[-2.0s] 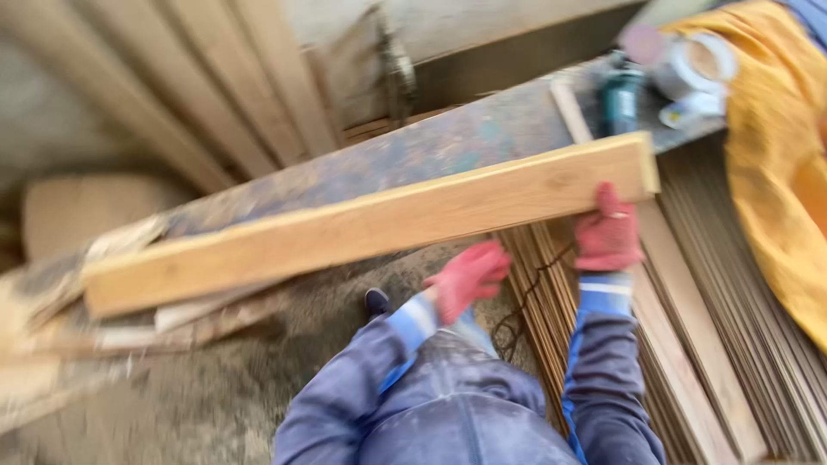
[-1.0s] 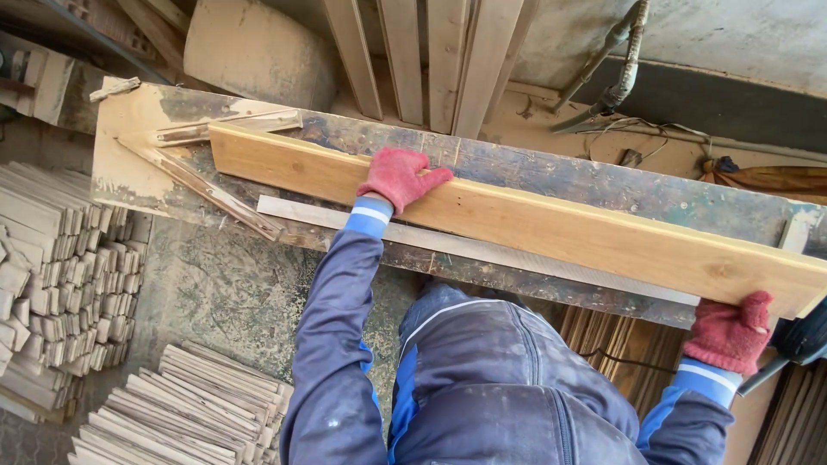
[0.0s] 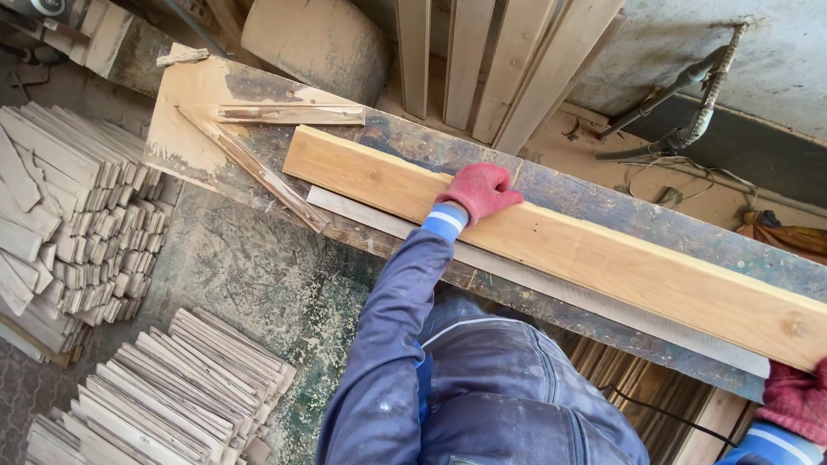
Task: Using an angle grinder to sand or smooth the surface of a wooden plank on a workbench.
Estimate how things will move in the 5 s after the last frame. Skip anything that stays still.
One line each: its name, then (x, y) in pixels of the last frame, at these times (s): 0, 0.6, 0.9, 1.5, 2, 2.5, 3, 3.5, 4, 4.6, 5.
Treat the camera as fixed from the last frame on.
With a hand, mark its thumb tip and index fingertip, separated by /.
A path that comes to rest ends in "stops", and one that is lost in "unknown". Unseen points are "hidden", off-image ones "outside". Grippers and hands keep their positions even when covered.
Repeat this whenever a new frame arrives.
long honey-colored wooden plank: (549, 244) (477, 240) (634, 287) (544, 250) (544, 245) (524, 251) (543, 260) (598, 291) (458, 272) stops
teal angle grinder: outside outside outside outside outside outside outside outside outside outside (823, 432)
left hand: (523, 199)/(501, 197) (365, 198)/(372, 201) (293, 186)/(288, 177) (306, 158)/(300, 153) (305, 157)/(301, 151) (303, 166)/(307, 157) (309, 167)/(304, 159) unknown
right hand: outside/(815, 335) (754, 389)/(741, 389) (743, 373)/(762, 366) (679, 337)/(710, 331) (682, 339)/(712, 325) (668, 293)/(697, 288) (673, 305)/(696, 290) (654, 306)/(687, 289) outside outside outside/(767, 419)

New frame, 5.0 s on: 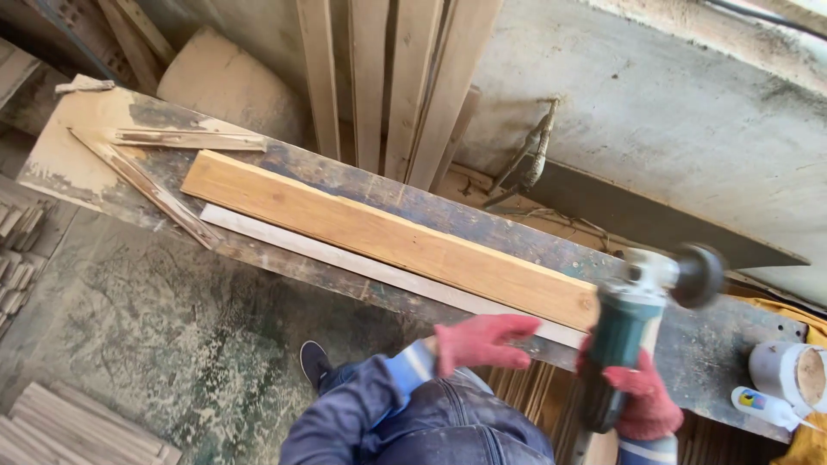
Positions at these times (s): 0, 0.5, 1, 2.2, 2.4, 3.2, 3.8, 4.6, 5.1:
teal angle grinder: (623, 333) (280, 312) (286, 255) (294, 274) (296, 278) (300, 293) (293, 285) (286, 218) (287, 210)
left hand: (525, 364)/(538, 320) (246, 340)/(283, 306) (228, 247)/(288, 220) (251, 244)/(291, 270) (254, 245)/(283, 285) (266, 276)/(298, 287) (284, 318)/(306, 294) (283, 228)/(288, 220) (279, 219)/(284, 212)
right hand: (604, 378)/(587, 327) (277, 402)/(304, 339) (254, 326)/(298, 268) (221, 328)/(283, 321) (224, 333)/(289, 326) (226, 347)/(291, 333) (213, 345)/(278, 326) (230, 262)/(271, 255) (223, 249)/(271, 244)

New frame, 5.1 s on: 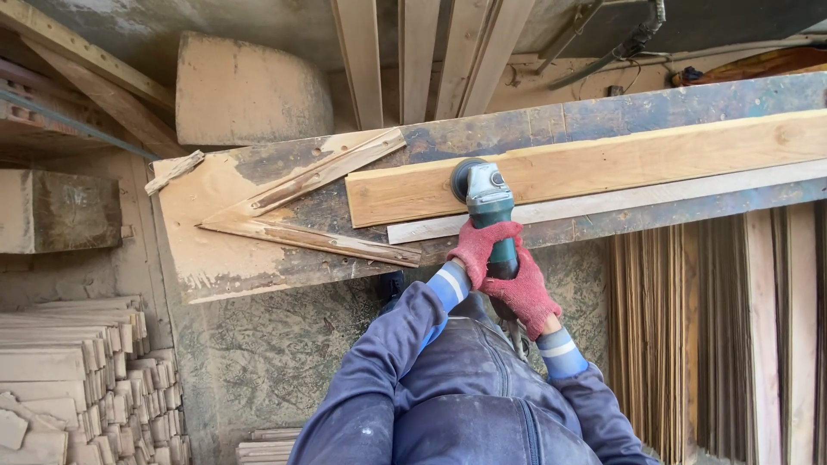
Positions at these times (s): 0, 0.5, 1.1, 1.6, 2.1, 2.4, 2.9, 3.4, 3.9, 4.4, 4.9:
teal angle grinder: (492, 217) (437, 223) (419, 224) (545, 211) (466, 212) (398, 217) (394, 222) (414, 219) (449, 218) (393, 221) (397, 214)
left hand: (521, 229)/(502, 220) (471, 226)/(451, 220) (445, 223)/(431, 220) (573, 220)/(552, 211) (495, 214)/(477, 210) (428, 211)/(412, 211) (423, 217)/(409, 216) (441, 220)/(428, 217) (476, 220)/(461, 216) (415, 213)/(403, 214) (419, 205)/(407, 209)
right hand: (471, 284)/(497, 256) (431, 288)/(451, 254) (423, 289)/(440, 248) (526, 271)/(546, 250) (460, 278)/(478, 246) (407, 281)/(421, 242) (402, 286)/(415, 247) (417, 285)/(432, 249) (444, 285)/(458, 253) (399, 283)/(414, 242) (404, 274)/(419, 234)

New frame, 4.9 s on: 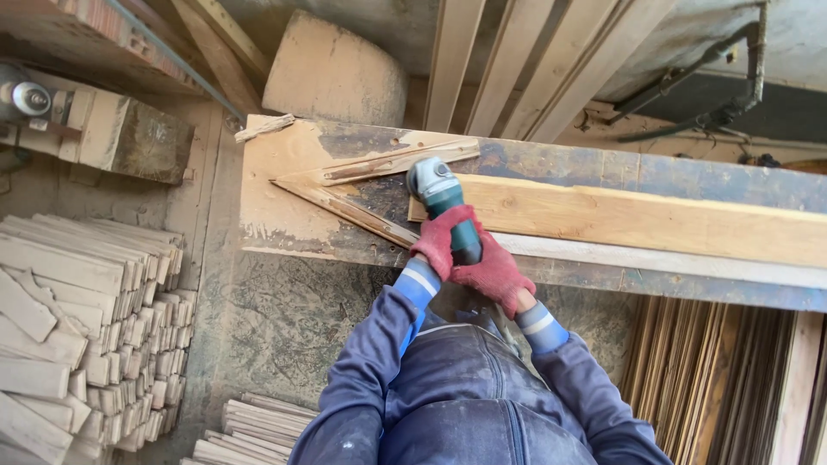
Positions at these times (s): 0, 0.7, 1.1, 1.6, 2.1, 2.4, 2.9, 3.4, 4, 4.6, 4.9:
teal angle grinder: (448, 211) (556, 228) (511, 224) (456, 219) (516, 233) (505, 230) (689, 246) (695, 240) (600, 228) (612, 233) (642, 235)
left hand: (473, 207)/(457, 208) (581, 239)/(564, 229) (542, 231)/(521, 223) (482, 219)/(465, 216) (539, 243)/(520, 233) (521, 232)/(502, 230) (712, 253)/(685, 249) (727, 256)/(694, 243) (644, 234)/(607, 227) (642, 244)/(613, 234) (672, 242)/(640, 234)
right hand: (443, 270)/(464, 235) (528, 285)/(549, 266) (493, 287)/(514, 257) (449, 283)/(469, 247) (496, 288)/(517, 260) (492, 292)/(516, 249) (661, 299)/(679, 269) (667, 293)/(683, 277) (582, 290)/(597, 261) (600, 296)/(612, 258) (625, 297)/(639, 261)

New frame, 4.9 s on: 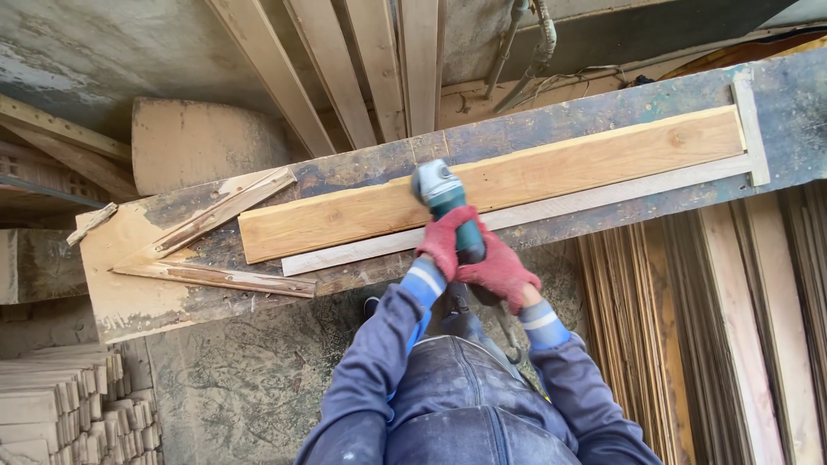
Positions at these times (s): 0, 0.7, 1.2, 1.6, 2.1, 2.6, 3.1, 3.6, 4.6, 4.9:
teal angle grinder: (451, 211) (449, 211) (558, 194) (489, 198) (319, 234) (315, 240) (525, 210) (517, 211) (406, 247) (452, 239)
left hand: (478, 208)/(462, 208) (474, 203)/(451, 209) (582, 196)/(557, 195) (521, 198)/(500, 197) (338, 225)/(334, 227) (331, 230)/(331, 232) (550, 216)/(534, 209) (542, 216)/(525, 212) (432, 242)/(422, 241) (474, 241)/(463, 237)
right hand: (441, 276)/(461, 235) (455, 273)/(469, 235) (540, 250)/(558, 235) (479, 259)/(497, 236) (327, 295)/(341, 254) (312, 308)/(331, 260) (499, 273)/(520, 252) (501, 275)/(521, 255) (410, 312)/(424, 272) (447, 306)/(463, 275)

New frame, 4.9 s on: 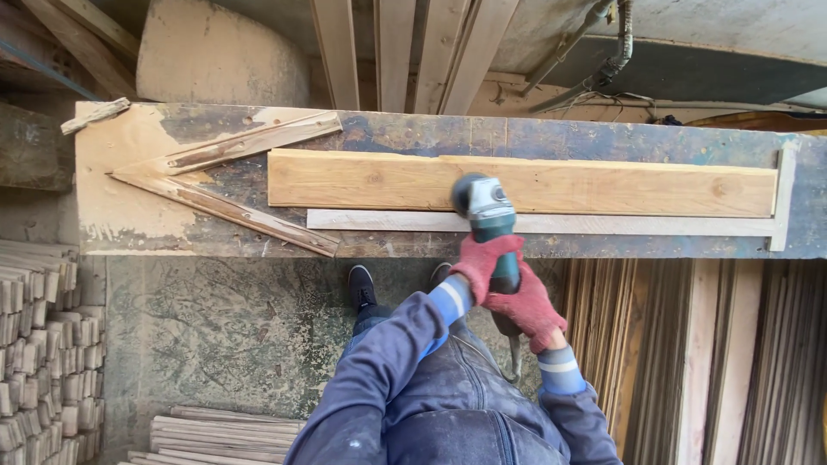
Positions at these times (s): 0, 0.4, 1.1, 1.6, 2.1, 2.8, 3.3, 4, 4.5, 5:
teal angle grinder: (495, 232) (432, 227) (299, 203) (422, 205) (344, 203) (359, 181) (373, 187) (308, 183) (301, 199) (297, 202)
left hand: (519, 241)/(504, 233) (463, 231)/(446, 224) (325, 193)/(320, 198) (446, 210)/(435, 204) (372, 201)/(361, 200) (381, 178)/(376, 181) (401, 187)/(390, 186) (340, 173)/(333, 178) (329, 187)/(323, 192) (324, 195)/(319, 197)
right hand: (475, 300)/(494, 272) (424, 296)/(441, 259) (304, 269)/(324, 221) (404, 276)/(424, 250) (339, 276)/(357, 234) (342, 253)/(363, 218) (363, 260)/(383, 224) (298, 252)/(318, 216) (302, 271)/(319, 231) (303, 272)/(317, 232)

